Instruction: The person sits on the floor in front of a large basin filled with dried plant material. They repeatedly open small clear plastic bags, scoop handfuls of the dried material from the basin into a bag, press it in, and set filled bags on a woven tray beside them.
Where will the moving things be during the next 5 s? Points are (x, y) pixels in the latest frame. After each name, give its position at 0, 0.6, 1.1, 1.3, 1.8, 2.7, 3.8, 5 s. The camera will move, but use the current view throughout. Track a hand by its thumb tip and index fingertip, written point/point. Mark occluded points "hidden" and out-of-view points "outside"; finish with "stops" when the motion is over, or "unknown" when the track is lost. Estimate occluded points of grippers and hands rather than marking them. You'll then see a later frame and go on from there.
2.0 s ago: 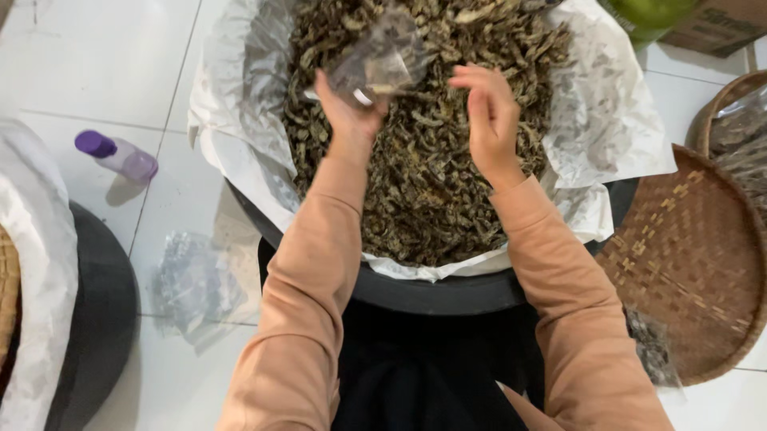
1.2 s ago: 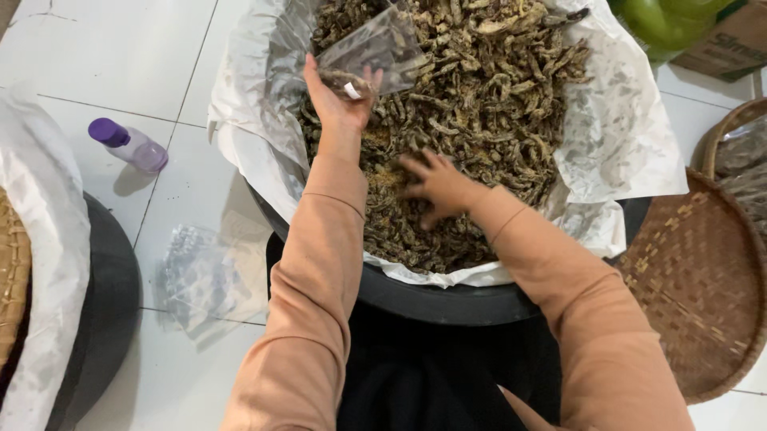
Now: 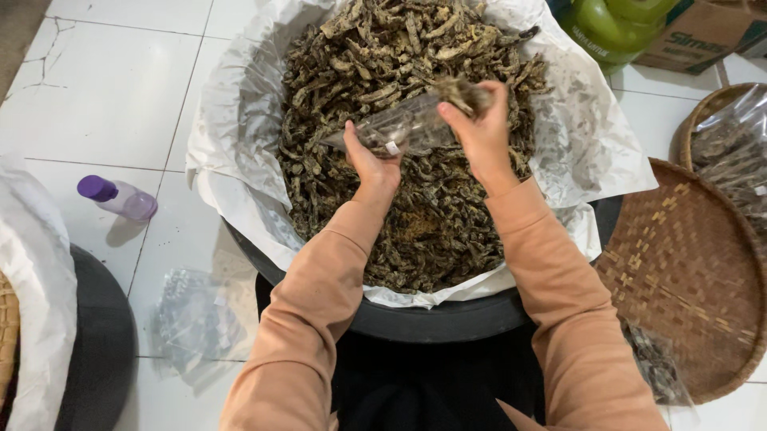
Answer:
small clear plastic bag: (401, 127) (414, 118) (412, 125) (397, 126) (389, 119) (402, 106) (373, 110) (402, 102)
left hand: (349, 124)/(370, 119) (366, 121)/(391, 108) (366, 117)/(395, 106) (323, 110)/(369, 102) (328, 103)/(343, 76) (338, 98)/(353, 70) (329, 104)/(344, 92) (359, 106)/(383, 90)
right hand: (444, 109)/(466, 93) (463, 112)/(479, 80) (457, 118)/(453, 96) (444, 134)/(435, 114) (410, 170)/(416, 168) (433, 125)/(438, 109) (454, 134)/(446, 106) (449, 122)/(454, 98)

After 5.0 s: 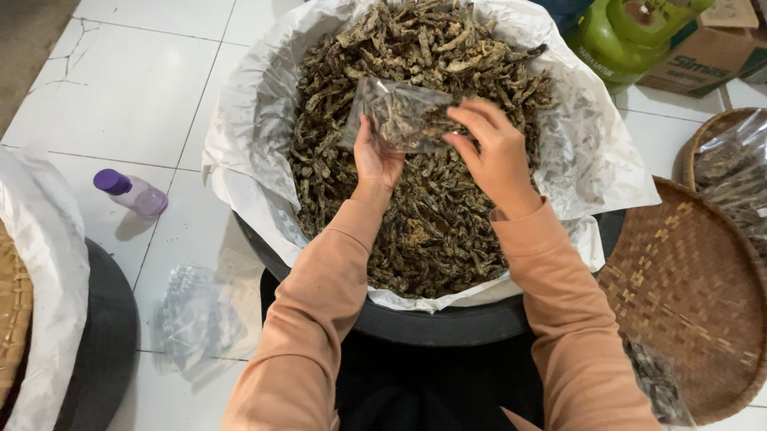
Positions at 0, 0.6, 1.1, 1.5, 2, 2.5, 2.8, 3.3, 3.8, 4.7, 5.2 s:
small clear plastic bag: (404, 116) (404, 113) (408, 105) (398, 93) (692, 283) (651, 355) (634, 355) (645, 366) stops
small clear plastic bag: hidden hidden hidden hidden hidden hidden (212, 312) (317, 184) (491, 111) (420, 111) (382, 123)
left hand: (363, 118)/(387, 104) (364, 107)/(389, 101) (405, 111)/(420, 103) (391, 98)/(418, 94) (145, 223)/(161, 216) (259, 281)/(228, 267) (232, 286)/(202, 273) (260, 202)/(254, 209) (457, 168)/(435, 109) (411, 136)/(400, 148) (404, 129)/(385, 120)
right hand: (449, 137)/(455, 114) (444, 145)/(446, 144) (442, 134)/(434, 112) (430, 159)/(430, 100) (674, 325)/(736, 302) (647, 358)/(669, 343) (633, 364)/(659, 365) (572, 209)/(621, 181) (547, 100)/(550, 82) (527, 117)/(542, 111) (424, 160)/(406, 132)

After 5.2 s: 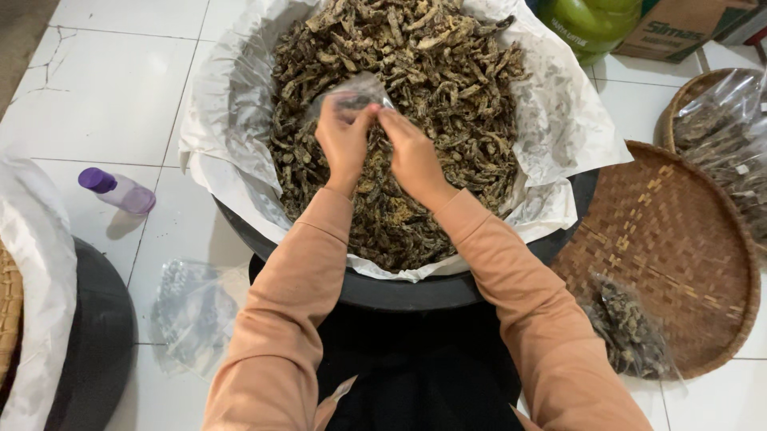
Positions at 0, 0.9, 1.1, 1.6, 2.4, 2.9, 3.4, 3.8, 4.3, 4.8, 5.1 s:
small clear plastic bag: (354, 99) (450, 120) (387, 141) (355, 123) (357, 121) (378, 121) (380, 121) (320, 87) (289, 80) (303, 86) (303, 83)
left hand: (376, 105)/(358, 97) (428, 132)/(383, 86) (373, 104)/(353, 78) (297, 92)/(308, 103) (293, 101)/(309, 117) (303, 112)/(325, 126) (303, 124)/(345, 122) (244, 125)/(289, 100) (201, 117)/(265, 81) (213, 109)/(265, 80) (216, 110)/(267, 84)
right hand: (399, 135)/(378, 107) (450, 91)/(445, 71) (364, 152)/(357, 107) (414, 197)/(397, 137) (427, 173)/(416, 148) (434, 95)/(448, 85) (439, 91)/(418, 75) (354, 211)/(357, 164) (281, 175)/(263, 130) (273, 180)/(250, 146) (275, 185)/(248, 158)

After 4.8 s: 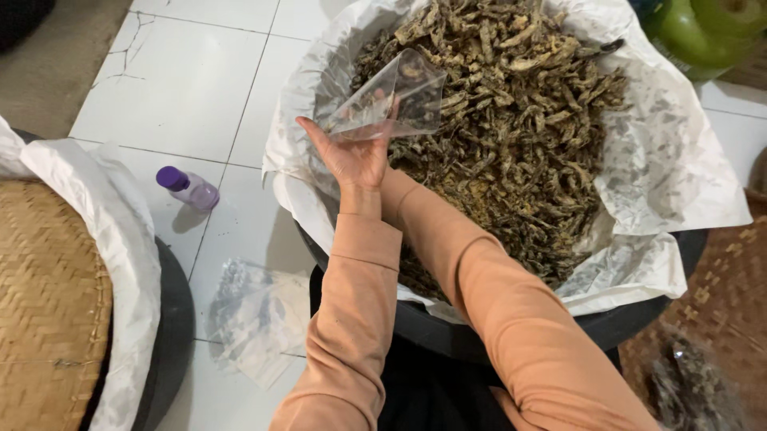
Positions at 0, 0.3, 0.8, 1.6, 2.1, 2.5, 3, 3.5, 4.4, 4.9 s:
small clear plastic bag: (386, 102) (386, 98) (381, 95) (424, 112) (427, 115) (438, 119) (457, 150) (467, 147) (471, 148) (456, 138)
left hand: (297, 122)/(345, 90) (298, 122)/(346, 94) (297, 126)/(342, 95) (346, 119)/(377, 115) (346, 122)/(380, 110) (358, 127)/(397, 119) (385, 149)/(426, 143) (391, 134)/(424, 137) (400, 121)/(428, 102) (390, 129)/(416, 106)
right hand: (336, 189)/(317, 153) (337, 195)/(314, 165) (365, 211)/(339, 193) (512, 172)/(515, 141) (481, 212)/(492, 174) (597, 117)/(628, 99) (530, 141)/(535, 122) (526, 147)/(539, 140) (490, 181)/(495, 167) (511, 169)/(508, 161)

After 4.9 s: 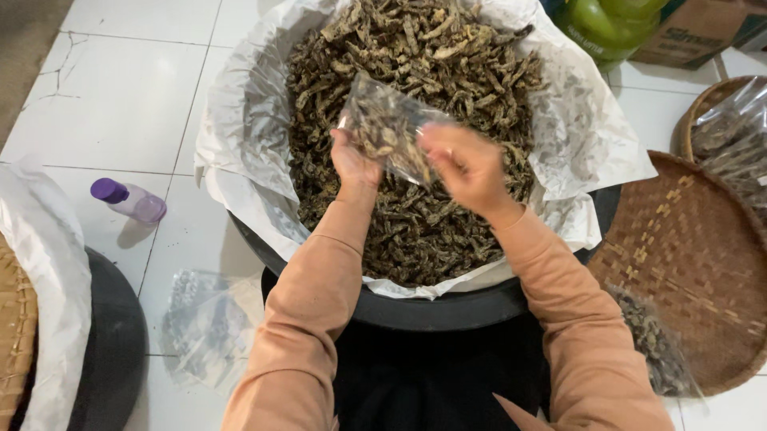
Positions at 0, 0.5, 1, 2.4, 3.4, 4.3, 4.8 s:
small clear plastic bag: (389, 127) (376, 112) (364, 119) (367, 110) (361, 115) (355, 102) (366, 102)
left hand: (331, 125)/(355, 102) (320, 130)/(345, 106) (335, 111)/(347, 103) (355, 109)/(366, 104) (361, 111)/(366, 110) (328, 104)/(349, 94) (349, 105)/(372, 98)
right hand: (437, 147)/(432, 140) (407, 190)/(425, 141) (463, 100)/(473, 91) (417, 132)/(417, 129) (418, 136)/(415, 128) (416, 139)/(430, 140) (409, 134)/(395, 114)

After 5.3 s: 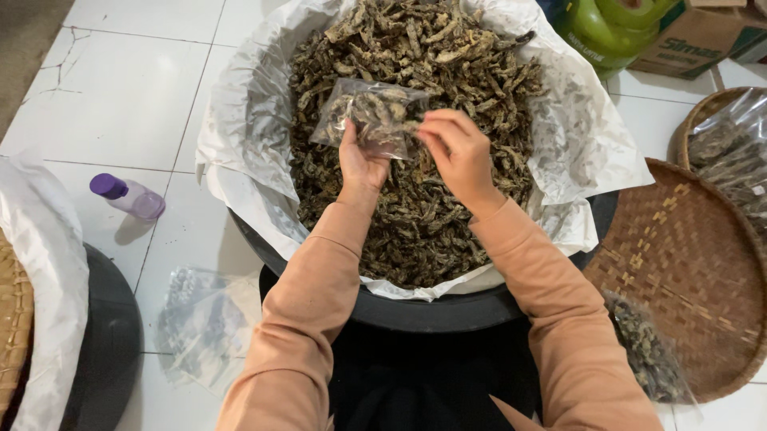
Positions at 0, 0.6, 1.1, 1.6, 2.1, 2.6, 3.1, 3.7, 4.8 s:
small clear plastic bag: (372, 119) (380, 119) (644, 153) (642, 326) (631, 336) (657, 364) stops
small clear plastic bag: hidden hidden hidden hidden (204, 304) (222, 309) (301, 133) (356, 118) (387, 101)
small clear plastic bag: hidden hidden hidden hidden hidden hidden (319, 196) (361, 173) (330, 157)
left hand: (345, 119)/(368, 107) (360, 118)/(381, 109) (586, 229)/(586, 205) (197, 255)/(168, 246) (249, 332)/(225, 279) (175, 276)/(175, 281) (259, 136)/(234, 118) (329, 99)/(321, 111) (392, 98)/(381, 102)
right hand: (421, 130)/(423, 121) (417, 137)/(421, 128) (581, 198)/(615, 148) (604, 337)/(635, 320) (587, 344)/(616, 332) (638, 311)/(648, 305) (499, 116)/(499, 108) (406, 150)/(402, 137) (416, 151)/(402, 130)

